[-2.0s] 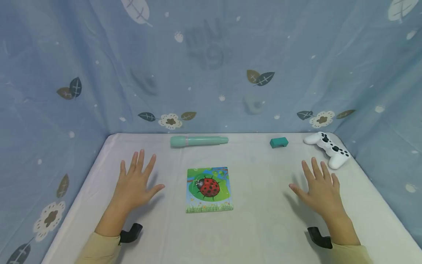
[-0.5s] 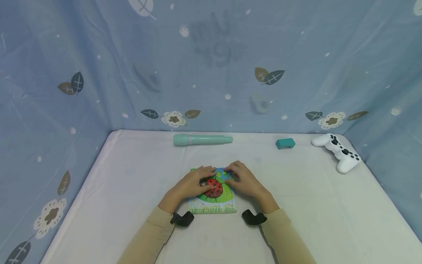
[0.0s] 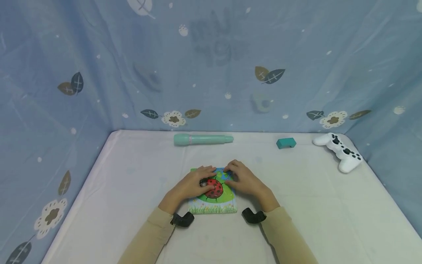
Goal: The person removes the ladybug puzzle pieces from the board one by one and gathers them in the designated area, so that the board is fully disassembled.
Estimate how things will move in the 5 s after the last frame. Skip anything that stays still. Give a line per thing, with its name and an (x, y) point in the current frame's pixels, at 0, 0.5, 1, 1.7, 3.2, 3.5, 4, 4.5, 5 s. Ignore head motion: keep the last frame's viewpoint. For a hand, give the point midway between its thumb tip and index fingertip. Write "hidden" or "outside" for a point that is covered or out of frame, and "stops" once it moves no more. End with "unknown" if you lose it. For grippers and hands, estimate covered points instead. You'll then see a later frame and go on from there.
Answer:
blue and green corner puzzle piece: (225, 176) (226, 176) (225, 176) (225, 176) (287, 168) (295, 171) stops
right hand: (225, 178) (226, 177) (229, 175) (227, 177) (292, 166) (301, 170) (300, 173) (301, 173) (292, 166)

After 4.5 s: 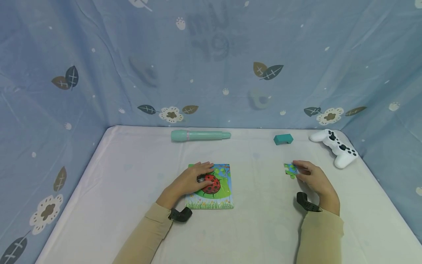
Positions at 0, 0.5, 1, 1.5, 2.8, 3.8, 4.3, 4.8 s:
left hand: (214, 177) (214, 178) (213, 178) (207, 176) (204, 175) stops
right hand: (297, 169) (289, 162) (254, 162) (226, 171) (212, 174) (211, 172) stops

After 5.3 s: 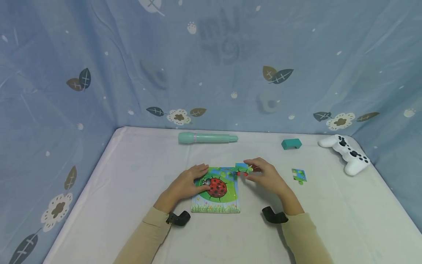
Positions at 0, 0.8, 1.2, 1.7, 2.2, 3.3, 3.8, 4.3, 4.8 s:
blue, green and red edge puzzle piece: (242, 169) (277, 173) stops
right hand: (246, 170) (283, 173) (283, 173) (283, 169) (268, 170) (210, 175) (207, 181) (207, 177) (207, 177)

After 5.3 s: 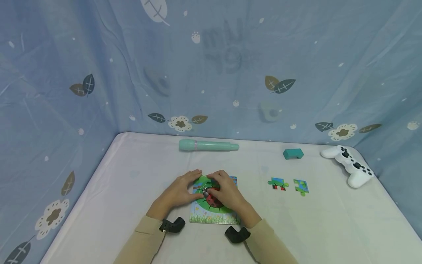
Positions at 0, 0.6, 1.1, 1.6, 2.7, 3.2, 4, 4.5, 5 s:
green corner puzzle piece with ladybug antennae: (204, 183) (218, 175) (241, 175) (257, 180) stops
left hand: (204, 185) (204, 185) (204, 185) (204, 185) (204, 184) (208, 188) (219, 204) stops
right hand: (207, 184) (222, 175) (246, 175) (262, 179) (248, 183) (232, 196) (227, 199) stops

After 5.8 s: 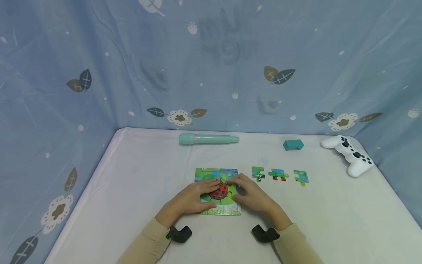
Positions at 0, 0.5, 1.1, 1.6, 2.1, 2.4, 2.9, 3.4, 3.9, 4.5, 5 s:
red and light green edge puzzle piece: (229, 189) (241, 181) (293, 189) (304, 196) stops
right hand: (230, 191) (243, 182) (296, 189) (309, 196) (309, 196) (311, 195) (307, 190) (257, 190) (221, 186) (215, 190) (216, 190)

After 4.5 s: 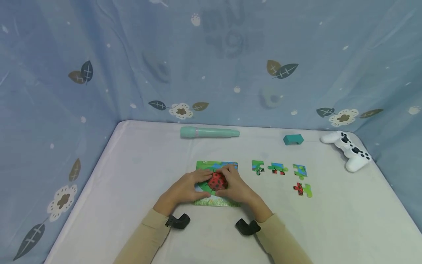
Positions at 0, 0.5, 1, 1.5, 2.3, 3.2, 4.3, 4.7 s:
red black-spotted puzzle piece: (217, 183) (218, 182) (219, 180) (222, 179) (267, 183) (280, 187) stops
right hand: (215, 184) (216, 183) (219, 180) (224, 176) (271, 182) (284, 187) (230, 182) (210, 179)

